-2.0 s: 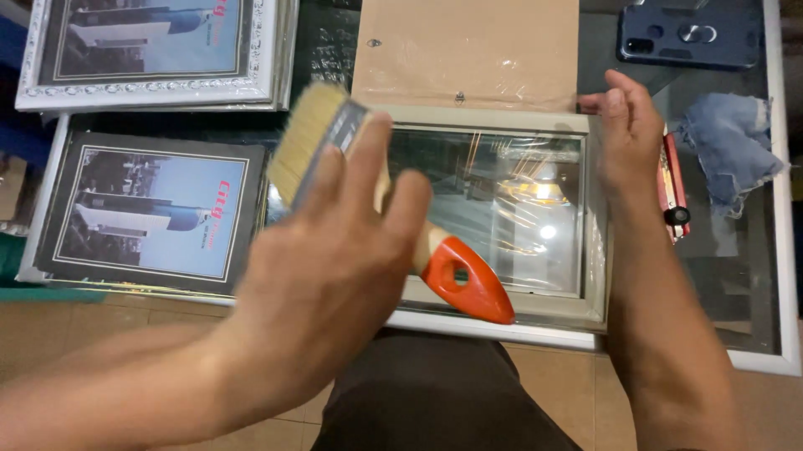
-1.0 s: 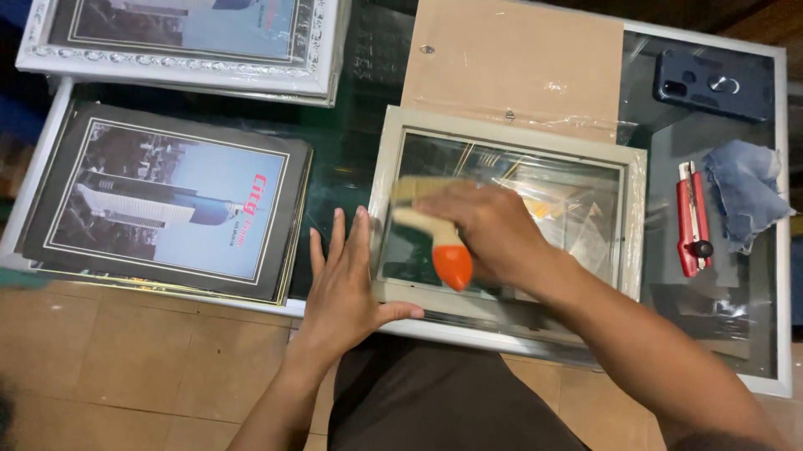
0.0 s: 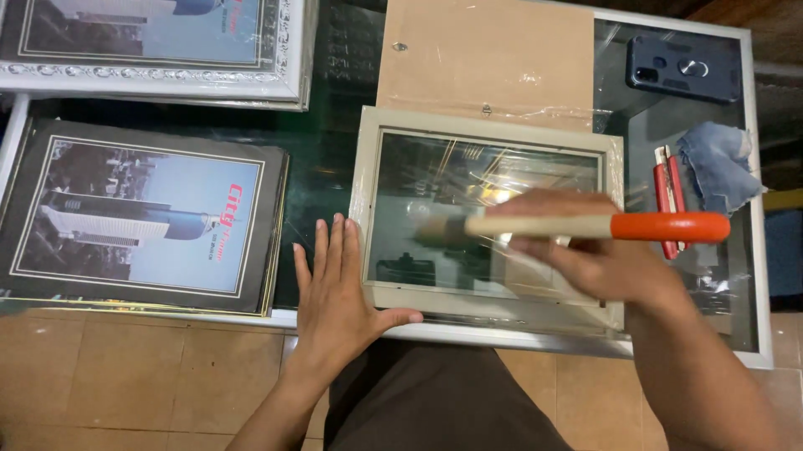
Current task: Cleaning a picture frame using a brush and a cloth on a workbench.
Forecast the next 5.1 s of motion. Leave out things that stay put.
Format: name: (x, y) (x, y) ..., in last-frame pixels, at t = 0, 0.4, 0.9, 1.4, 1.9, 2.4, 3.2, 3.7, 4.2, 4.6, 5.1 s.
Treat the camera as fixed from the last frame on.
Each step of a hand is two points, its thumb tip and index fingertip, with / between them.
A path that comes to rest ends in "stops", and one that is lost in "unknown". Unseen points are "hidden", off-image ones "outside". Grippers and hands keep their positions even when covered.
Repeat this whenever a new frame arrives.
wide paintbrush with orange-tipped wooden handle: (546, 227) (522, 269) (613, 201) (686, 279) (491, 244) (658, 252) (659, 191) (552, 150) (678, 153) (655, 162) (604, 199)
right hand: (510, 244)/(486, 216) (524, 285)/(500, 254) (596, 205)/(591, 185) (686, 283)/(693, 214) (471, 241)/(461, 225) (643, 253)/(627, 245) (637, 188)/(628, 172) (528, 141)/(521, 124) (657, 155)/(647, 142) (635, 157)/(639, 140) (578, 195)/(573, 163)

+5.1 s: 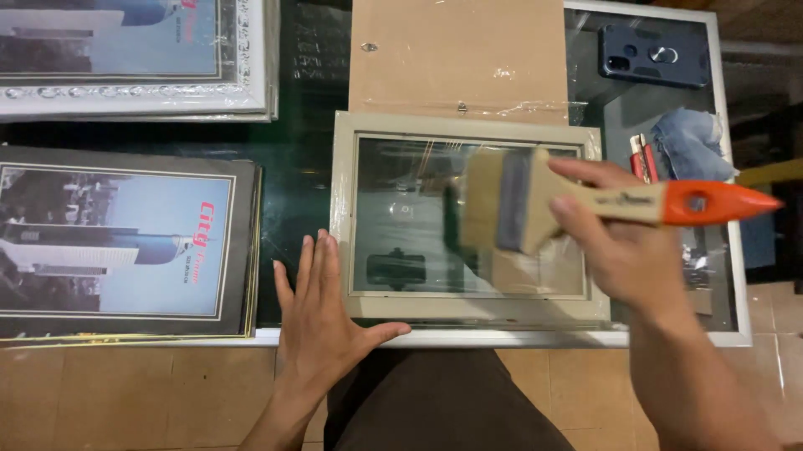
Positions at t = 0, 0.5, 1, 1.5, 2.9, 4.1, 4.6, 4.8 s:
wide paintbrush with orange-tipped wooden handle: (583, 203) (425, 312) (401, 199) (694, 184) (610, 301) (472, 156) (442, 189) (419, 174)
left hand: (409, 332)/(328, 239) (383, 311)/(325, 239) (406, 324)/(334, 239) stops
right hand: (557, 199)/(551, 166) (407, 322)/(383, 290) (396, 192)/(380, 189) (691, 193)/(690, 179) (609, 321)/(571, 288) (467, 172)/(459, 140) (436, 205)/(424, 170) (429, 188)/(390, 159)

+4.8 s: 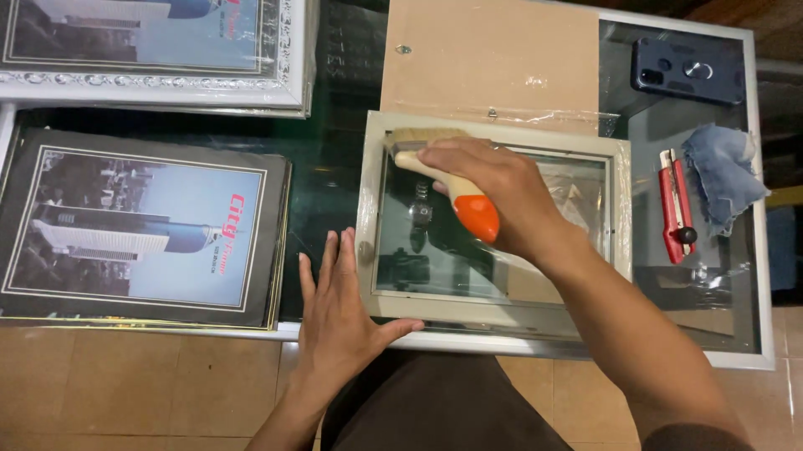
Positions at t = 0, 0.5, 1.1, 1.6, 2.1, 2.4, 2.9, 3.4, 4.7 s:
wide paintbrush with orange-tipped wooden handle: (449, 178) (552, 237) (647, 245) (676, 214) (705, 185) (635, 323) (565, 223) (568, 101) (479, 310)
left hand: (421, 328)/(344, 234) (427, 326)/(358, 234) (424, 326)/(356, 237) (422, 325)/(354, 236) (422, 325)/(354, 236) (422, 324)/(356, 235) (422, 328)/(356, 239) (422, 327)/(345, 236) (393, 358)/(381, 224)
right hand: (457, 192)/(423, 162) (528, 239)/(523, 205) (612, 239)/(613, 219) (664, 207)/(658, 201) (685, 185)/(683, 157) (637, 343)/(604, 335) (567, 244)/(555, 203) (554, 116)/(549, 95) (487, 325)/(471, 292)

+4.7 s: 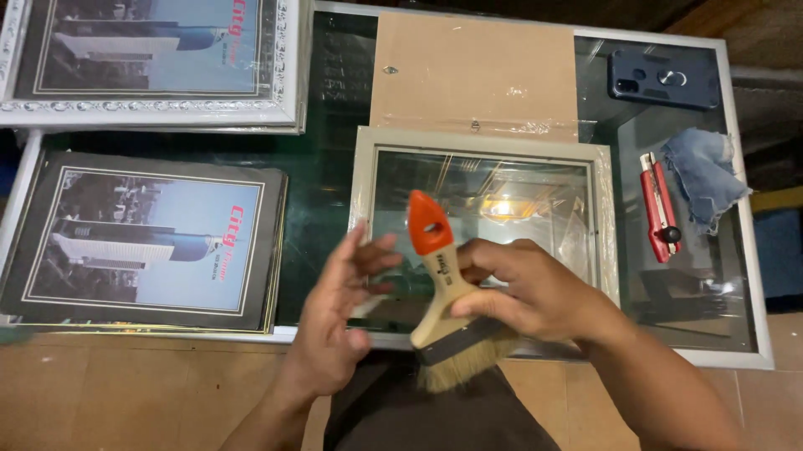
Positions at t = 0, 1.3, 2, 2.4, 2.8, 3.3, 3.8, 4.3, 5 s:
wide paintbrush with orange-tipped wooden handle: (449, 298) (353, 143) (513, 240) (289, 216) (563, 190) (323, 138) (585, 214) (343, 196) (429, 236)
left hand: (360, 337)/(361, 225) (369, 164)/(384, 146) (526, 247)/(534, 230) (346, 208)/(348, 186) (564, 197)/(574, 177) (349, 153)/(363, 128) (588, 225)/(599, 207) (370, 211)/(383, 196) (441, 244)/(453, 230)
right hand: (455, 310)/(444, 283) (623, 135)/(603, 125) (622, 131)/(603, 122) (616, 133)/(598, 124) (649, 131)/(614, 122) (638, 133)/(610, 124) (636, 131)/(607, 122) (632, 131)/(605, 123) (623, 133)/(602, 123)

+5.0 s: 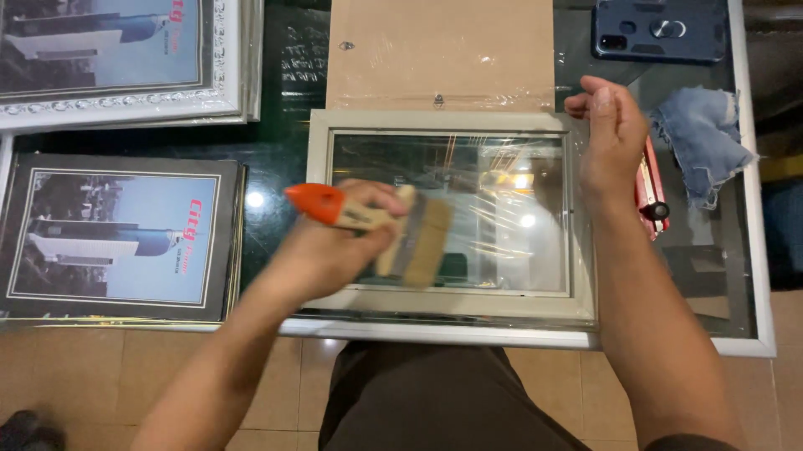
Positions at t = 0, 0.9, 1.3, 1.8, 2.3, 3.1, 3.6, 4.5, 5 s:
wide paintbrush with orange-tipped wooden handle: (374, 223) (311, 174) (462, 234) (723, 247) (723, 238) (708, 246) stops
blue denim cloth: (700, 140) (700, 140) (700, 140) (700, 140) (700, 140) (711, 101) (557, 190) (502, 198) (515, 166)
left hand: (387, 231)/(399, 216) (354, 318)/(285, 218) (361, 311)/(297, 223) (354, 292)/(299, 219) (318, 281)/(306, 227) (376, 315)/(303, 224) (375, 318)/(304, 227) (381, 329)/(311, 222) (380, 331)/(311, 224)
right hand: (604, 92)/(584, 81) (337, 168)/(323, 146) (505, 256)/(522, 214) (754, 249)/(768, 241) (746, 245)/(763, 229) (704, 132)/(727, 97) (605, 199)/(572, 178) (513, 183)/(534, 169) (535, 171)/(547, 156)

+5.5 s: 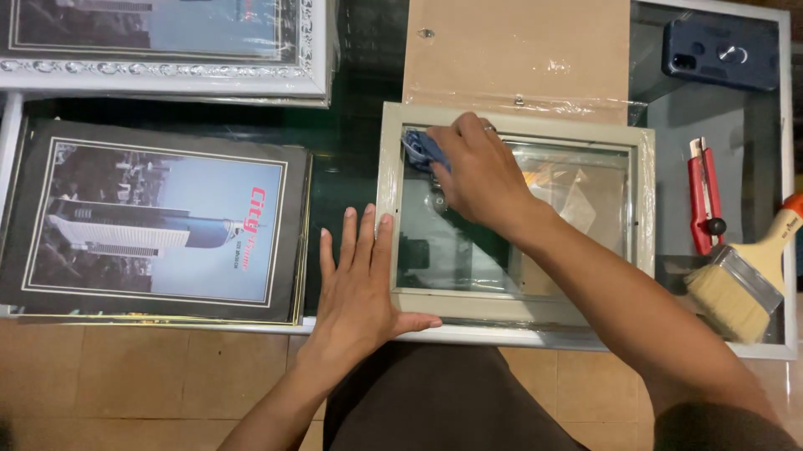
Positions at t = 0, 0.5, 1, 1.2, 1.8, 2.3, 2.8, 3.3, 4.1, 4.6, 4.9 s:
blue denim cloth: (424, 150) (455, 218) (419, 254) (442, 226) (592, 162) (432, 166) (556, 216) (533, 188) (412, 224) (586, 240) (424, 195)
right hand: (435, 167)/(430, 133) (467, 225)/(448, 198) (438, 293)/(415, 283) (453, 240)/(429, 208) (590, 179)/(600, 152) (420, 199)/(419, 166) (575, 205)/(592, 188) (538, 201)/(557, 173) (415, 243)/(432, 231) (584, 250)/(606, 241) (436, 210)/(440, 193)

